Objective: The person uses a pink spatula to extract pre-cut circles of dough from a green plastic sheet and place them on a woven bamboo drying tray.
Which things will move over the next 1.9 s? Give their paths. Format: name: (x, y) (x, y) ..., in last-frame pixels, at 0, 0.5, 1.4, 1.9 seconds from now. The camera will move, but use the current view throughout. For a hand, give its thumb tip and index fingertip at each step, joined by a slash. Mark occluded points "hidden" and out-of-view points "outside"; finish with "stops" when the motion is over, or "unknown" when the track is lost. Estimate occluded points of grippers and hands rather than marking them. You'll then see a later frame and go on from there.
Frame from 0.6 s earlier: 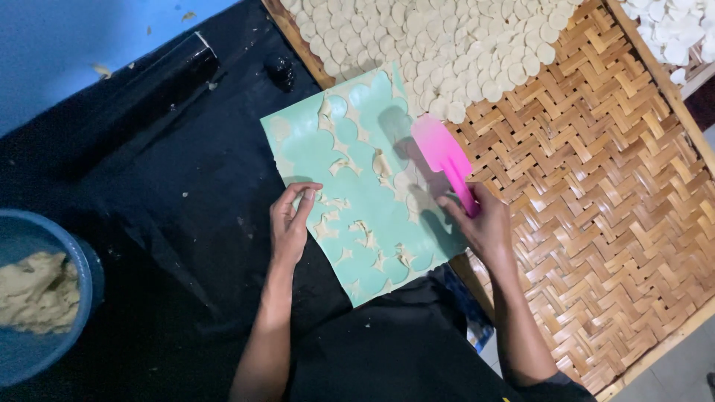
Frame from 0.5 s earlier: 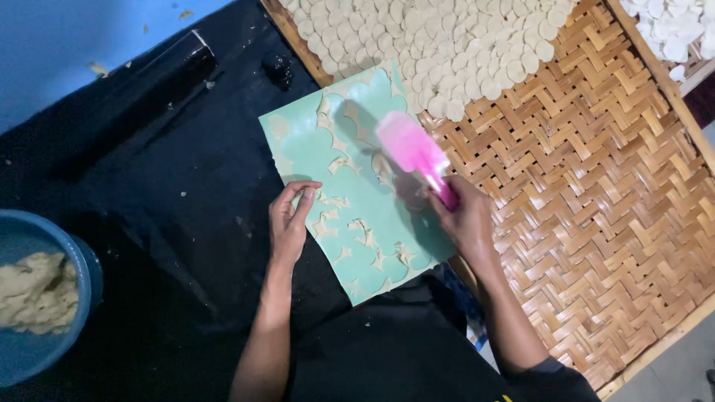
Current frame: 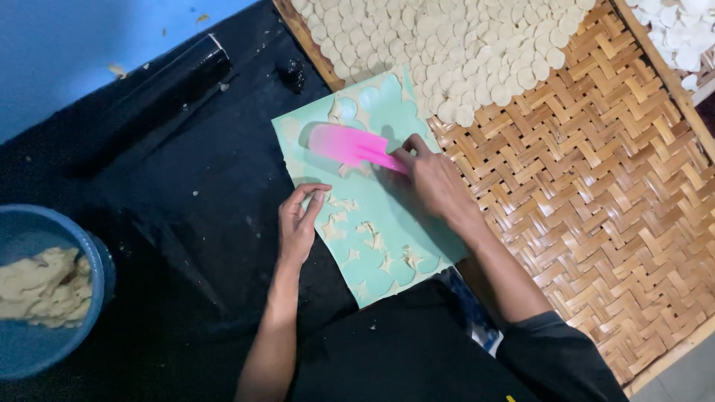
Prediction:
pink spatula: (356, 148) (426, 134) (450, 80) (452, 93)
thin dough circle: hidden (421, 177) (451, 122) (453, 124)
right hand: (389, 175)/(391, 158) (430, 182)/(425, 169) (457, 125)/(468, 118) (464, 143)/(470, 122)

